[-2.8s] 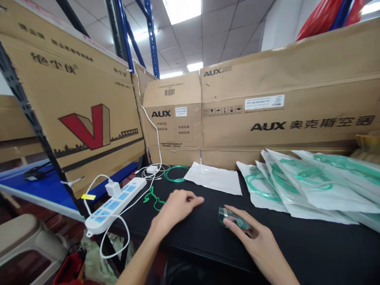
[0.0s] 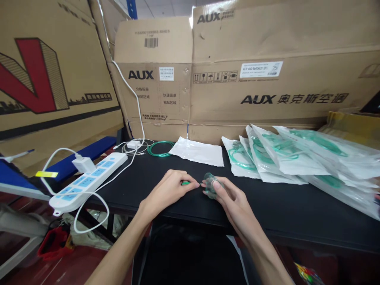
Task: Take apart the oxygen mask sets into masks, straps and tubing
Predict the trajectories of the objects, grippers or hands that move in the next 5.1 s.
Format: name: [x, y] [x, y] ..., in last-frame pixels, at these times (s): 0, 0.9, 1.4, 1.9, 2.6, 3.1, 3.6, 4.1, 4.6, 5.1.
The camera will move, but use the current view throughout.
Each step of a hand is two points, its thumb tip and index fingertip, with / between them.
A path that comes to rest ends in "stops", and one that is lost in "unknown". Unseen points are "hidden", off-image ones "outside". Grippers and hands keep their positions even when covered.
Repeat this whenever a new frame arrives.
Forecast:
clear green oxygen mask: [210, 186] [212, 185] [214, 186] [210, 184] [210, 197] [205, 190] [205, 189] [206, 188] [202, 185] [205, 183]
green elastic strap: [186, 183] [192, 182] [196, 186] [194, 188] [203, 187] [201, 185] [200, 187] [199, 185] [197, 206] [197, 204]
left hand: [198, 183]/[201, 186] [205, 185]/[205, 190] [210, 187]/[211, 192] [208, 184]/[207, 188] [213, 193]/[216, 185] [203, 190]/[207, 188] [203, 189]/[207, 189] [202, 187]/[206, 187] [200, 185]/[203, 184] [190, 173]/[191, 172]
right hand: [213, 182]/[205, 179] [216, 178]/[208, 181] [218, 179]/[214, 188] [218, 180]/[217, 174] [213, 186]/[211, 190] [216, 185]/[217, 187] [205, 189]/[207, 185] [216, 182]/[219, 188] [221, 180]/[223, 184] [203, 188]/[206, 174]

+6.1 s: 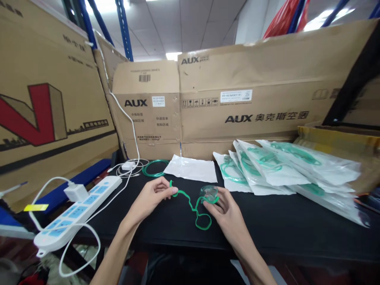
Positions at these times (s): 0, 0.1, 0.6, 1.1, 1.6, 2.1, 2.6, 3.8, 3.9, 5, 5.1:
clear green oxygen mask: [209, 195] [208, 198] [208, 201] [206, 202] [206, 204] [207, 207] [206, 211] [201, 200] [202, 199] stops
green elastic strap: [192, 206] [193, 209] [202, 218] [200, 218] [200, 222] [202, 220] [202, 217] [202, 212] [201, 211] [206, 211] [207, 210]
left hand: [178, 188]/[171, 192] [180, 189]/[177, 186] [191, 190]/[192, 195] [194, 197]/[197, 202] [193, 194]/[196, 200] [196, 196]/[199, 205] [203, 205]/[205, 203] [199, 206]/[201, 206] [200, 206]/[202, 207] [200, 207]/[207, 203] [203, 208]/[209, 206]
right hand: [205, 200]/[212, 191] [203, 203]/[211, 193] [202, 205]/[209, 192] [201, 207]/[202, 194] [200, 208]/[199, 195] [203, 210]/[200, 196] [206, 205]/[202, 204] [209, 204]/[209, 200] [205, 207]/[207, 197] [220, 199]/[220, 203] [212, 205]/[211, 201]

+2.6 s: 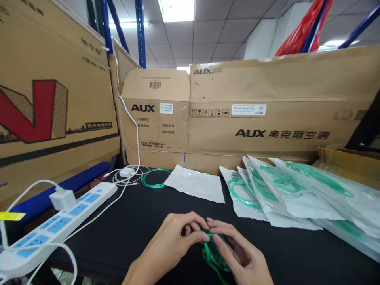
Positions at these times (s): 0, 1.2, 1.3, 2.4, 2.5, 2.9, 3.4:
clear green oxygen mask: [214, 245] [207, 227] [208, 226] [211, 230] [210, 228] [216, 224] [219, 223]
green elastic strap: [208, 253] [208, 246] [206, 243] [213, 244] [214, 243] [211, 251] [216, 249]
left hand: [209, 236]/[211, 234] [204, 235]/[206, 236] [205, 236]/[207, 237] [205, 237]/[213, 233] [209, 238]/[217, 238] [208, 230]/[213, 233] [208, 215]/[207, 226]
right hand: [214, 237]/[208, 233] [217, 235]/[217, 230] [212, 239]/[215, 225] [232, 231]/[231, 236] [222, 238]/[220, 232] [214, 228]/[211, 212] [216, 226]/[211, 214]

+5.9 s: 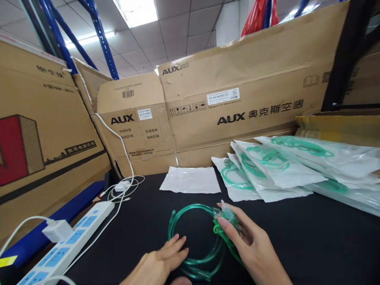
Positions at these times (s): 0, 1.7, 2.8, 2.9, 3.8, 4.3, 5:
clear green oxygen mask: [227, 219] [219, 242] [218, 244] [217, 243] [218, 241] [218, 245] [218, 241]
green elastic strap: [224, 236] [211, 259] [216, 266] [214, 265] [215, 262] [216, 266] [213, 261]
coiled green tubing: [196, 237] [182, 220] [185, 220] [184, 218] [183, 221] stops
left hand: [191, 279]/[194, 245] [192, 233]/[196, 229] [191, 236]/[197, 240] [190, 236]/[195, 241] [192, 235]/[197, 232] [191, 237]/[197, 237] [189, 233]/[197, 234]
right hand: [221, 217]/[217, 205] [202, 246]/[202, 240] [203, 245]/[205, 245] [202, 246]/[204, 246] [202, 238]/[205, 241] [204, 245]/[207, 246] [202, 243]/[204, 238]

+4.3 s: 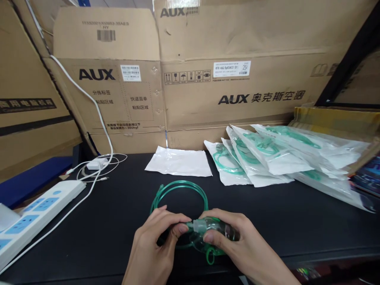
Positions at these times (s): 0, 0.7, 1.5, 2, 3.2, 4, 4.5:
clear green oxygen mask: [214, 230] [214, 226] [214, 229] [213, 231] [208, 207] [217, 189] [212, 195]
green elastic strap: [211, 253] [207, 247] [207, 250] [204, 251] [210, 190] [221, 182] [215, 175]
coiled green tubing: [180, 208] [179, 209] [179, 209] [177, 209] [186, 226] [199, 206] [216, 216]
left hand: [182, 222]/[189, 223] [182, 219]/[190, 220] [181, 221]/[190, 221] [179, 223]/[188, 228] [173, 202]/[168, 199] [181, 189]/[183, 190] [195, 207]/[201, 197]
right hand: [198, 232]/[200, 232] [195, 229]/[197, 223] [195, 231]/[199, 226] [193, 238]/[199, 227] [205, 216]/[198, 212] [221, 195]/[225, 172] [216, 202]/[207, 190]

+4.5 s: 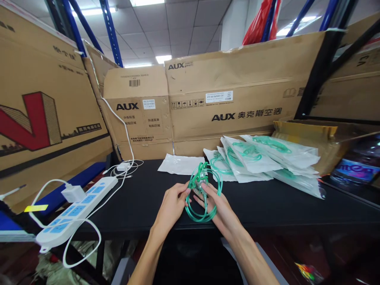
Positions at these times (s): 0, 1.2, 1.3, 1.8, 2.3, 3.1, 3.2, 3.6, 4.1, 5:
clear green oxygen mask: [200, 180] [224, 181] [222, 182] [224, 183] [222, 187] [210, 199] [209, 201] [206, 200] [200, 194] [197, 191]
green elastic strap: [202, 169] [227, 172] [224, 172] [223, 171] [219, 172] [202, 180] [199, 183] [198, 184] [201, 183] hidden
coiled green tubing: [203, 194] [227, 195] [226, 197] [228, 195] [225, 199] [216, 214] [216, 215] [212, 216] [207, 212] [204, 207]
white packaging pouch: [180, 165] [182, 175] [181, 179] [178, 177] [182, 176] [175, 177] [173, 179] [177, 178] [180, 177] [171, 179]
left hand: [191, 189]/[196, 186] [189, 182]/[181, 185] [188, 185]/[178, 188] [198, 199]/[190, 189] [192, 195]/[194, 194] [187, 179]/[187, 185] [187, 178]/[186, 182] [190, 178]/[189, 181] [198, 182]/[199, 182] [199, 183]/[203, 183]
right hand: [201, 183]/[198, 179] [225, 178]/[222, 178] [222, 180]/[221, 180] [222, 184]/[223, 180] [220, 184]/[222, 183] [210, 192]/[212, 197] [208, 192]/[210, 197] [206, 193]/[207, 199] [202, 189]/[202, 196] [204, 191]/[201, 187]

